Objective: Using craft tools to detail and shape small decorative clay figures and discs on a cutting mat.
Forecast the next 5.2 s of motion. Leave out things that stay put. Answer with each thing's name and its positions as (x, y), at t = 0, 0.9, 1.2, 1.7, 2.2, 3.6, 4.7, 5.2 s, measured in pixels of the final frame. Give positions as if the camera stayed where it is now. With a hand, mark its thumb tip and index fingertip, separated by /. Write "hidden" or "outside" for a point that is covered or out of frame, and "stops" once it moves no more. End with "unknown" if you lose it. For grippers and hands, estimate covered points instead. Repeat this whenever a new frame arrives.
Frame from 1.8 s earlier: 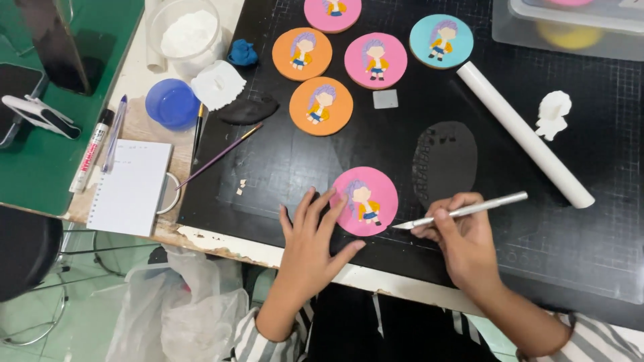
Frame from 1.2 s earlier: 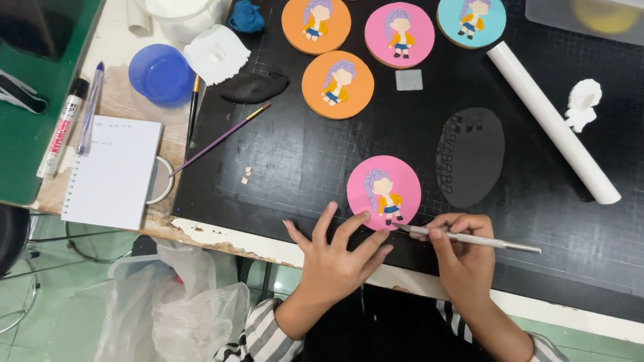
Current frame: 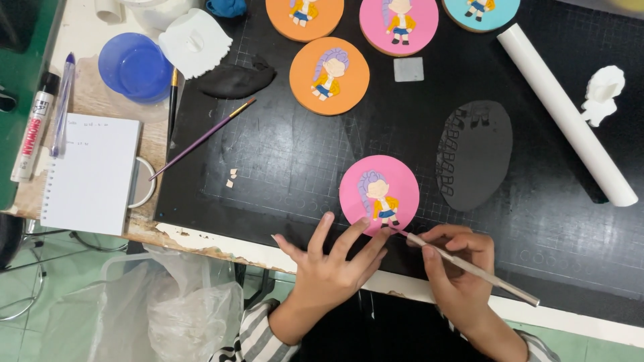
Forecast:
silver craft knife: (465, 265) (423, 271) (421, 271) (420, 271) (418, 276) (451, 287) (414, 296) (409, 296)
left hand: (384, 244)/(384, 231) (375, 249)/(372, 228) (377, 252)/(375, 227) (378, 251)/(375, 227) (379, 253)/(375, 227) (374, 247)/(368, 221) (380, 253)/(384, 231) (384, 253)/(386, 229)
right hand: (429, 251)/(450, 246) (403, 275)/(406, 263) (399, 277)/(405, 264) (398, 276)/(404, 263) (397, 284)/(403, 269) (436, 286)/(427, 256) (397, 270)/(407, 282) (392, 269)/(404, 282)

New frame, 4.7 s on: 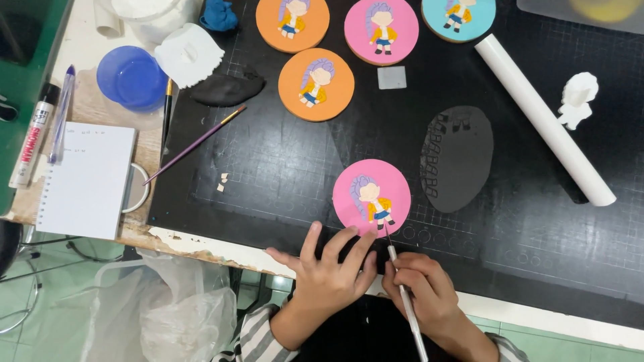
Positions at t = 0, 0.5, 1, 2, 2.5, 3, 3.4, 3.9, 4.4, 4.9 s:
silver craft knife: (404, 294) (399, 294) (401, 293) (410, 298) (404, 283) (403, 280) (418, 289) (473, 261) (458, 266) (450, 260)
left hand: (371, 251)/(374, 229) (374, 251)/(376, 227) (374, 250)/(375, 226) (372, 249)/(374, 224) (356, 251)/(367, 236) (351, 251)/(363, 236) (353, 252)/(365, 238) (362, 255)/(379, 233) (355, 250)/(367, 230) (353, 253)/(370, 234)
right hand: (388, 268)/(397, 280) (383, 268)/(394, 279) (385, 268)/(396, 280) (393, 274)/(405, 281) (381, 290)/(389, 264) (381, 288)/(387, 260) (400, 291)/(394, 264) (441, 253)/(452, 251) (412, 255)/(430, 258) (403, 248)/(423, 252)

